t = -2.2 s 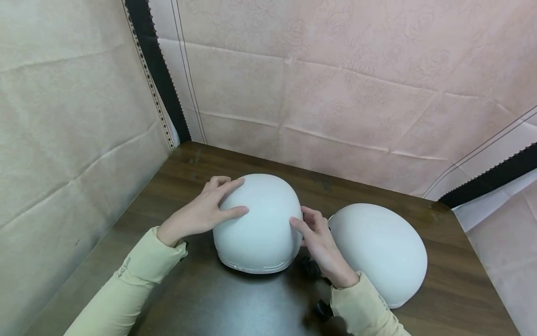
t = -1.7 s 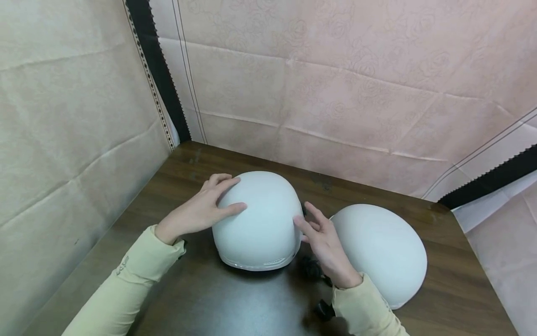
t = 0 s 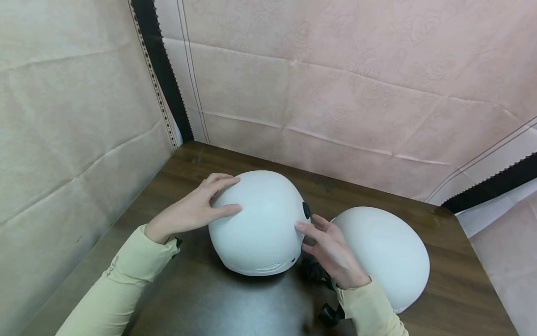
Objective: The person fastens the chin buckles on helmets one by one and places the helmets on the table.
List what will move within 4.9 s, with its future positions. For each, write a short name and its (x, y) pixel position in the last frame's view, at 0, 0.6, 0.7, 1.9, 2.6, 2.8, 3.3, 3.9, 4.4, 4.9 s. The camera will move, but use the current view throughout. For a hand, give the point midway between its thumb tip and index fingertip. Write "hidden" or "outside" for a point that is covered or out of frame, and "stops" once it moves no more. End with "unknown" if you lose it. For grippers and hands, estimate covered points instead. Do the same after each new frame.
white helmet: (258, 223) (258, 222) (258, 222) (259, 218) (256, 218) (255, 218) (251, 219) (241, 217) (238, 216) (236, 216)
left hand: (237, 194) (240, 193) (240, 193) (246, 192) (249, 192) (249, 192) (250, 193) (235, 190) (229, 190) (225, 189)
right hand: (303, 218) (294, 216) (294, 215) (301, 205) (300, 205) (299, 205) (295, 203) (284, 217) (258, 234) (257, 234)

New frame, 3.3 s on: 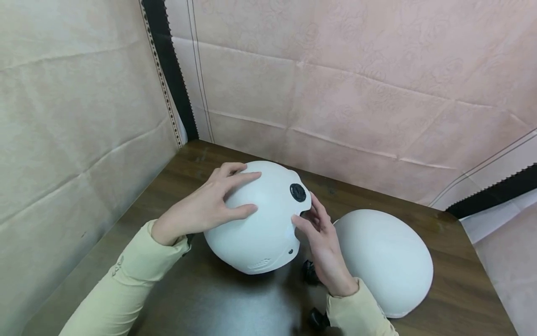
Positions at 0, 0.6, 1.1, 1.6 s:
white helmet: (255, 217) (246, 216) (242, 215) (240, 214)
left hand: (256, 192) (240, 189) (234, 189) (230, 187)
right hand: (299, 203) (288, 217) (262, 233) (260, 233)

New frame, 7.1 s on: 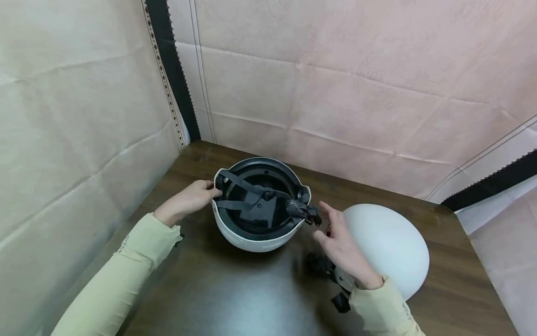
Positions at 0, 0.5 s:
left hand: (219, 191) (234, 159)

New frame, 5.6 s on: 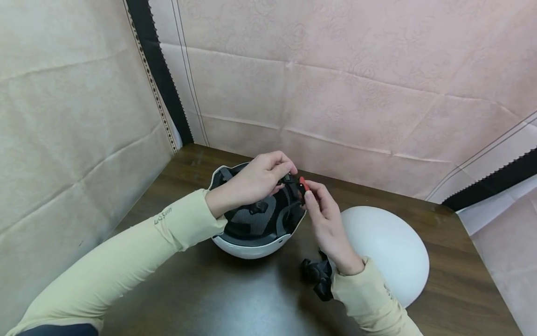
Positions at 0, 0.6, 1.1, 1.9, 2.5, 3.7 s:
left hand: (292, 170) (292, 172) (290, 178) (292, 182) (268, 169) (244, 168)
right hand: (301, 189) (293, 190) (292, 196) (289, 196) (293, 201) (299, 192)

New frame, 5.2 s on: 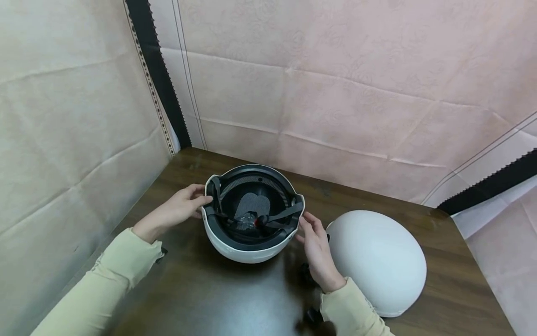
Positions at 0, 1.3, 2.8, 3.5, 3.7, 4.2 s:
left hand: (208, 192) (209, 203) (212, 201) (249, 203) (264, 213) (265, 214)
right hand: (301, 214) (290, 219) (290, 219) (287, 215) (282, 218) (282, 218)

